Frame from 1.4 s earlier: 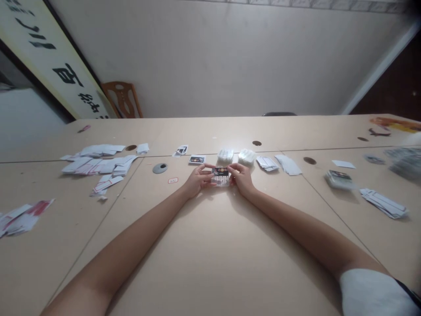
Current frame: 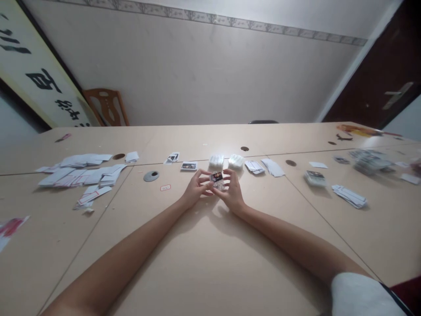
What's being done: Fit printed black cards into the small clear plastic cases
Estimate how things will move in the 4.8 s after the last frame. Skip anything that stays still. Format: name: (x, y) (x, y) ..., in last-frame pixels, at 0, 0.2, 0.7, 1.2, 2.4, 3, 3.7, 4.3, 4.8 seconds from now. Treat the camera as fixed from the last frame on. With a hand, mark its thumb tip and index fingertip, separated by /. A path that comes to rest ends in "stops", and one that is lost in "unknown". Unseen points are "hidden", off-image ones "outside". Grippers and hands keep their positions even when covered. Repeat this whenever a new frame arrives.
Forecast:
clear plastic case with black card inside: (217, 180) (241, 178) (319, 172) (314, 173) stops
printed black and white card: (189, 166) (189, 166) (189, 166) (189, 166) (188, 169) (202, 186) stops
left hand: (216, 183)/(211, 177) (214, 183)/(211, 174) (190, 172)/(193, 170) (185, 173)/(187, 163) (184, 168)/(189, 167) (205, 181)/(207, 178) (190, 167)/(192, 157) (195, 169)/(184, 157) (186, 176)/(197, 171)
right hand: (211, 187)/(222, 173) (237, 186)/(248, 170) (305, 173)/(331, 161) (274, 177)/(283, 162) (224, 165)/(221, 164) (209, 178)/(206, 174) (213, 173)/(207, 170) (221, 169)/(214, 161) (222, 168)/(214, 163)

